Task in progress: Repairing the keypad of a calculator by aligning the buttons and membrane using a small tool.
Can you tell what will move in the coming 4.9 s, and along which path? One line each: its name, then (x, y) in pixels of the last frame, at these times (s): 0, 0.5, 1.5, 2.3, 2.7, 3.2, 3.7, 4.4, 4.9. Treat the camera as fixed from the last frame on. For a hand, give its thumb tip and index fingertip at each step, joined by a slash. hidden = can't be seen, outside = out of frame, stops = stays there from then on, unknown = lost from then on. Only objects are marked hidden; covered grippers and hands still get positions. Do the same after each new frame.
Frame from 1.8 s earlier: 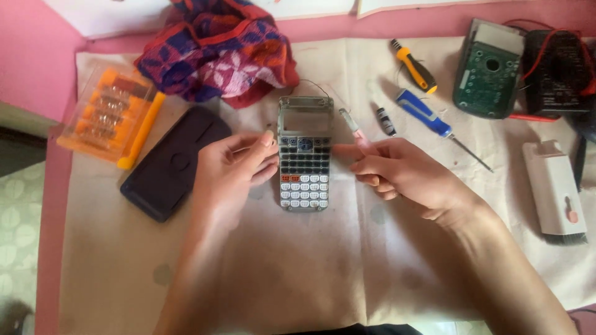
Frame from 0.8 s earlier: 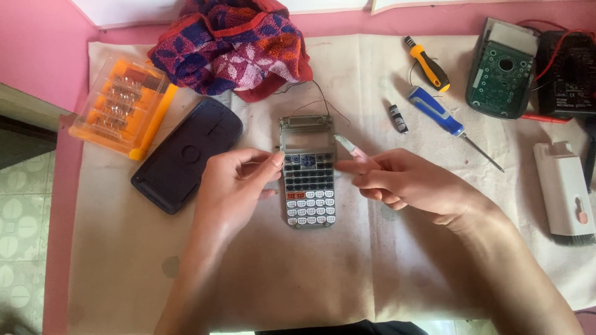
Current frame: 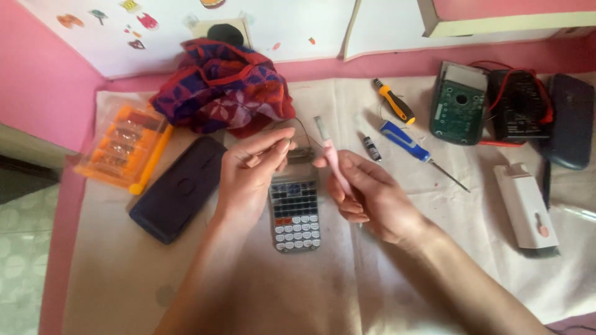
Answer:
pink cleaning pen with grey tip: (335, 166) (317, 171) (313, 187) (309, 200) (305, 198) (309, 193) (364, 149) (360, 151) (355, 156)
small black calculator key: (290, 141) (293, 149) (279, 147) (285, 154) (284, 148) (286, 152) hidden hidden hidden
left hand: (289, 147)/(290, 128) (290, 157)/(290, 136) (277, 150)/(276, 137) (288, 159)/(299, 170) (273, 153)/(284, 159) (289, 157)/(303, 161) (273, 210)/(273, 199) (276, 208)/(275, 200) (280, 219)/(275, 205)
right hand: (343, 161)/(321, 171) (324, 170)/(308, 178) (317, 184)/(303, 189) (310, 191)/(297, 201) (308, 194)/(295, 202) (309, 186)/(298, 195) (370, 145)/(364, 164) (365, 149)/(364, 165) (359, 154)/(358, 171)

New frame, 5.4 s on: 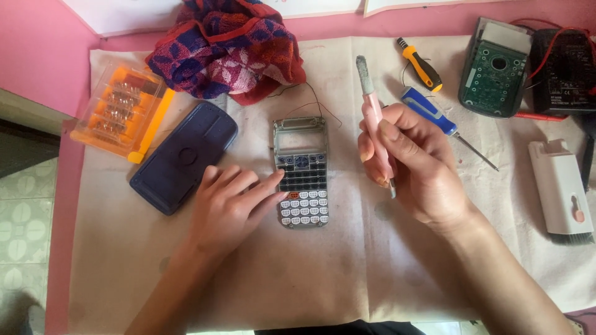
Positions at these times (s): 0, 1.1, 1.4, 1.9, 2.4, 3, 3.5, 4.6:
pink cleaning pen with grey tip: (376, 127) (349, 147) (349, 147) (348, 147) (347, 146) (360, 146) (354, 150) (354, 138)
left hand: (285, 191)/(281, 174) (283, 184)/(281, 184) (283, 180)/(280, 186) (277, 177)/(276, 188) (266, 178)/(278, 181) (315, 165)/(317, 162) (320, 162)/(324, 155) (308, 162)/(311, 156)
right hand: (384, 129)/(377, 142) (322, 189)/(349, 152) (323, 189)/(348, 152) (324, 188)/(349, 153) (323, 186)/(348, 151) (328, 165)/(330, 170) (326, 164)/(327, 175) (324, 157)/(337, 156)

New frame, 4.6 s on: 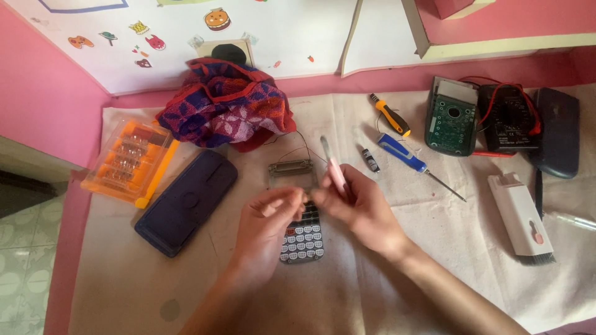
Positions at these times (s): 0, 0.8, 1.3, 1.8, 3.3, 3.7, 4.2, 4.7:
pink cleaning pen with grey tip: (338, 177) (310, 84) (297, 104) (297, 103) (280, 113) (283, 114) (373, 71) (346, 165)
small black calculator key: (306, 194) outside outside outside hidden hidden (216, 3) (283, 149)
left hand: (300, 199)/(302, 193) (210, 3)/(221, 11) (227, 5)/(279, 57) (253, 15)/(275, 78) (211, 12)/(257, 51) (209, 4)/(260, 35) (191, 7)/(208, 34) (277, 151)/(272, 136)
right hand: (314, 194)/(325, 192) (332, 110)/(290, 104) (306, 114)/(278, 126) (308, 116)/(275, 133) (285, 134)/(268, 136) (287, 137)/(271, 139) (370, 78)/(359, 67) (293, 159)/(290, 144)

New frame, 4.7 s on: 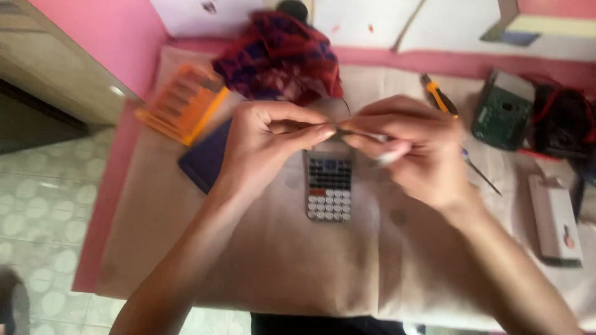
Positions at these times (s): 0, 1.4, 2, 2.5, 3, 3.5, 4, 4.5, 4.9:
pink cleaning pen with grey tip: (396, 151) (341, 197) (323, 211) (323, 214) (325, 224) (374, 198) (361, 213) stops
calculator front casing with keypad: (329, 173) (329, 173) (329, 173) (329, 173) (329, 173) (329, 173) (338, 174) (322, 182) (325, 187)
small black calculator key: (338, 131) (313, 187) (305, 197) hidden hidden hidden hidden hidden hidden
left hand: (332, 132)/(328, 119) (312, 188)/(313, 167) (288, 150)/(292, 148) (286, 148)/(290, 147) (283, 145)/(289, 146) (307, 204)/(311, 203) (313, 201)/(313, 199) (313, 212)/(312, 207) (311, 212)/(310, 205)
right hand: (346, 140)/(347, 126) (319, 189)/(321, 185) (311, 209)/(309, 198) (310, 218)/(309, 200) (308, 226)/(309, 207) (355, 200)/(350, 177) (353, 230)/(342, 180) stops

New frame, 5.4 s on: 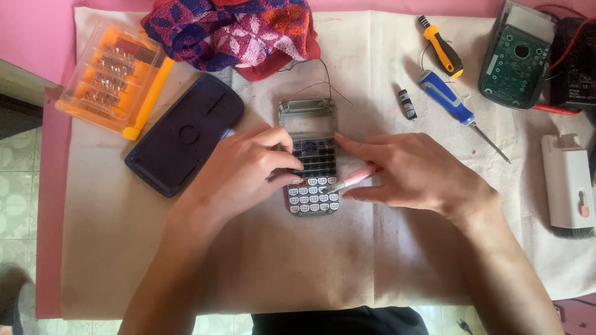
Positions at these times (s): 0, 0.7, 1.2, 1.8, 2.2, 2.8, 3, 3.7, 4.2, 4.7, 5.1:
pink cleaning pen with grey tip: (359, 176) (339, 200) (355, 186) (368, 131) (323, 164) (326, 165) (317, 173) (302, 170) (301, 163) (362, 168) (385, 169)
small black calculator key: hidden (303, 172) (296, 157) (284, 131) (305, 135) (310, 133) (294, 120) hidden hidden (327, 150) (335, 151)
left hand: (298, 179)/(295, 168) (294, 174)/(293, 169) (300, 178)/(301, 174) (282, 135)/(283, 127) (309, 140)/(320, 134) (308, 140)/(313, 130) (292, 129)/(300, 131) (280, 122)/(287, 124) (276, 122)/(288, 128) (324, 141)/(336, 138) (330, 155)/(337, 160)
right hand: (349, 198)/(335, 139) (337, 205)/(312, 174) (347, 190)/(329, 171) (372, 142)/(337, 157) (322, 160)/(314, 202) (326, 165)/(305, 193) (320, 171)/(301, 203) (305, 172)/(294, 206) (305, 167)/(292, 198) (324, 162)/(334, 151) (337, 151)/(341, 143)

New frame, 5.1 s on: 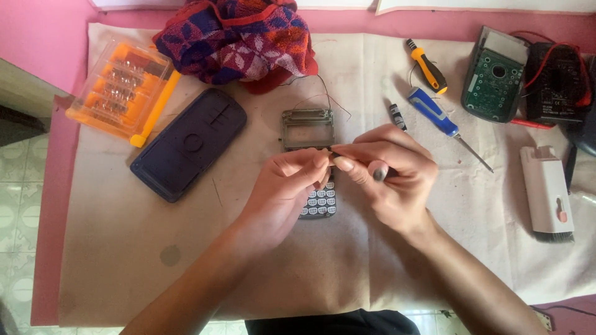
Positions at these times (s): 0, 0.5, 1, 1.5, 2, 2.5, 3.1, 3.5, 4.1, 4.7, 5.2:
pink cleaning pen with grey tip: (378, 170) (372, 157) (348, 166) (313, 176) (313, 184) (317, 193) (325, 196) (324, 198) (321, 194) (317, 190) (321, 193)
small black calculator key: (332, 155) (333, 149) (319, 152) hidden hidden hidden hidden hidden hidden hidden hidden
left hand: (328, 160)/(335, 165) (331, 153)/(333, 154) (316, 152)/(315, 153) (245, 106)/(256, 115) (235, 100)/(248, 108) (233, 98)/(247, 108) (243, 103)/(250, 117) (291, 190)/(299, 147) (288, 201)/(302, 159) stops
right hand: (335, 154)/(338, 147) (337, 151)/(336, 153) (323, 151)/(325, 147) (314, 169)/(299, 167) (327, 177)/(299, 169) (333, 177)/(302, 170) (336, 185)/(310, 174) (340, 187)/(310, 175) (331, 183)/(306, 177) (319, 182)/(305, 179) (323, 180)/(310, 178)

